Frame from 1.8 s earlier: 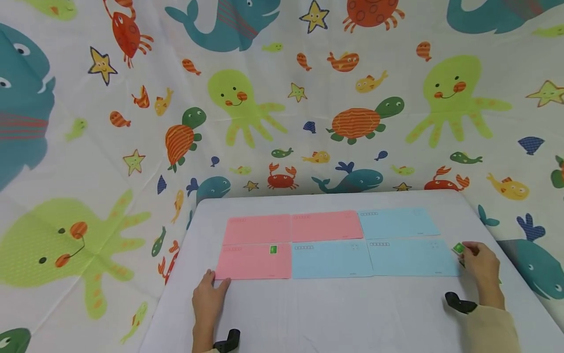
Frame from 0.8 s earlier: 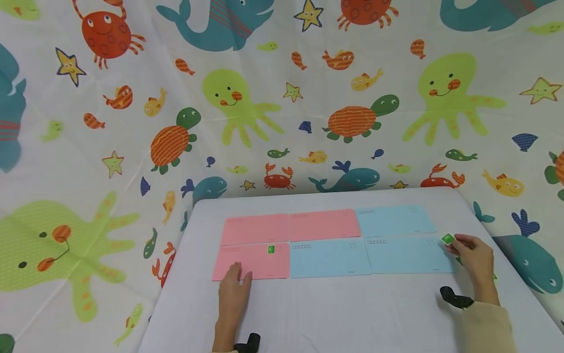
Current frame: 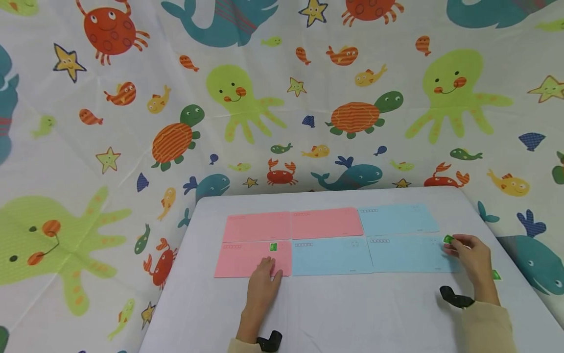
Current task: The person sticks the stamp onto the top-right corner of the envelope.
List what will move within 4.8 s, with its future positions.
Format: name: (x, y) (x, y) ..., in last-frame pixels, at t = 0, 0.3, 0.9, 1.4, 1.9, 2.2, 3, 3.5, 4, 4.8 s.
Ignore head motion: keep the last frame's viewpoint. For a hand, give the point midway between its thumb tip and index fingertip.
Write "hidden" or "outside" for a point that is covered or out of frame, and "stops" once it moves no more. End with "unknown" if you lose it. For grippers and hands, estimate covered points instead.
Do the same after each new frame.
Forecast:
green postage stamp: (448, 239) (442, 238) (431, 235) (420, 231) (412, 229) (410, 229) (395, 229) (384, 230) (373, 234) (355, 243)
left hand: (273, 267) (281, 267) (289, 269) stops
right hand: (451, 240) (445, 239) (435, 236) (423, 233) (417, 228) (413, 228) (397, 227) (386, 229) (374, 232) (357, 241)

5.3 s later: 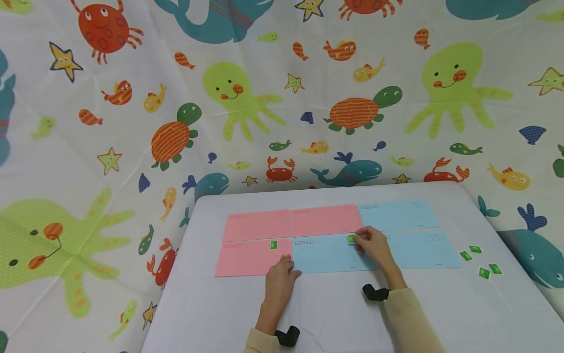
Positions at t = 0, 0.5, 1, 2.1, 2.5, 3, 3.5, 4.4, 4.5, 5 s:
right hand: (352, 237) (348, 240) (347, 240) (348, 237) (352, 236) (356, 234) (362, 238) (382, 245) (386, 246) (398, 248)

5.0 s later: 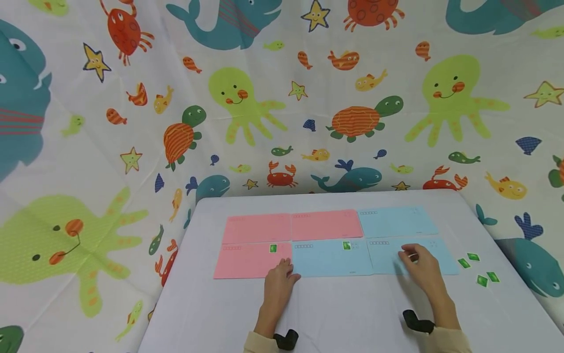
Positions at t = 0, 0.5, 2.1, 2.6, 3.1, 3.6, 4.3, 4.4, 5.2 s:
green postage stamp: (482, 280) (482, 280) (482, 280) (482, 280) (482, 280) (483, 279) (483, 279) (484, 279) (495, 280)
right hand: (398, 253) (412, 254) (460, 261) (470, 270) (479, 277) (484, 282) (483, 281) (483, 281) (492, 277)

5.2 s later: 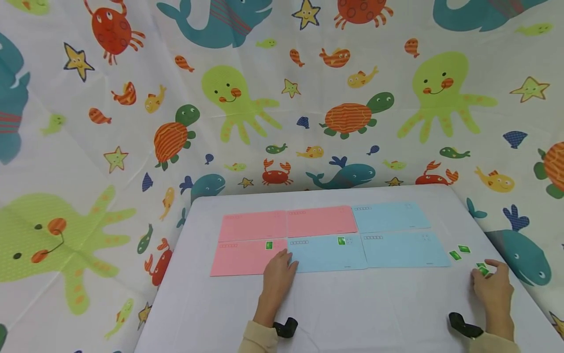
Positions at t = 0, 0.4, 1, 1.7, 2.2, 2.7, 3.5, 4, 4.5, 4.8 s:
green postage stamp: (484, 271) (484, 274) (481, 274) (484, 274) (481, 269) (473, 266) (451, 249) (439, 237) (428, 234) (425, 232)
left hand: (289, 260) (304, 257) (333, 255) (359, 257) (365, 261) stops
right hand: (482, 268) (476, 270) (474, 272) (476, 271) (481, 272) (473, 266) (451, 252) (442, 239) (432, 235) (429, 233)

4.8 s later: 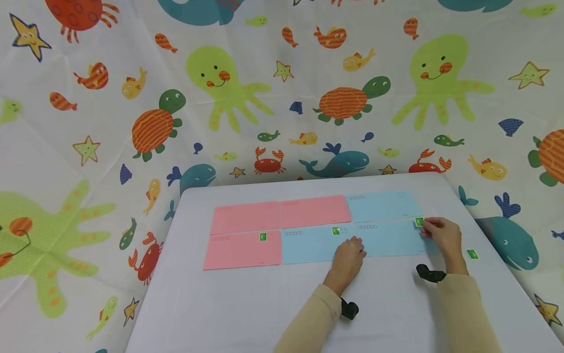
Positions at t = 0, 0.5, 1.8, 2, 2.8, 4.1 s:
right hand: (423, 223) (416, 226) (414, 227) (414, 227) (425, 224) (448, 232)

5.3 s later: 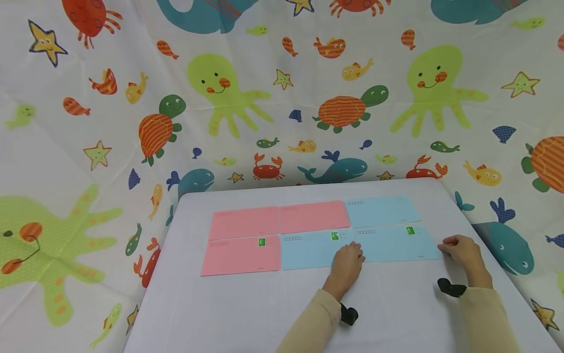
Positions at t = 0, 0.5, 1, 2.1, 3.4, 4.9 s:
green postage stamp: hidden hidden hidden (437, 238) (434, 235) (411, 204)
left hand: (359, 255) (359, 257) (359, 255) (356, 255) (346, 228) (344, 231)

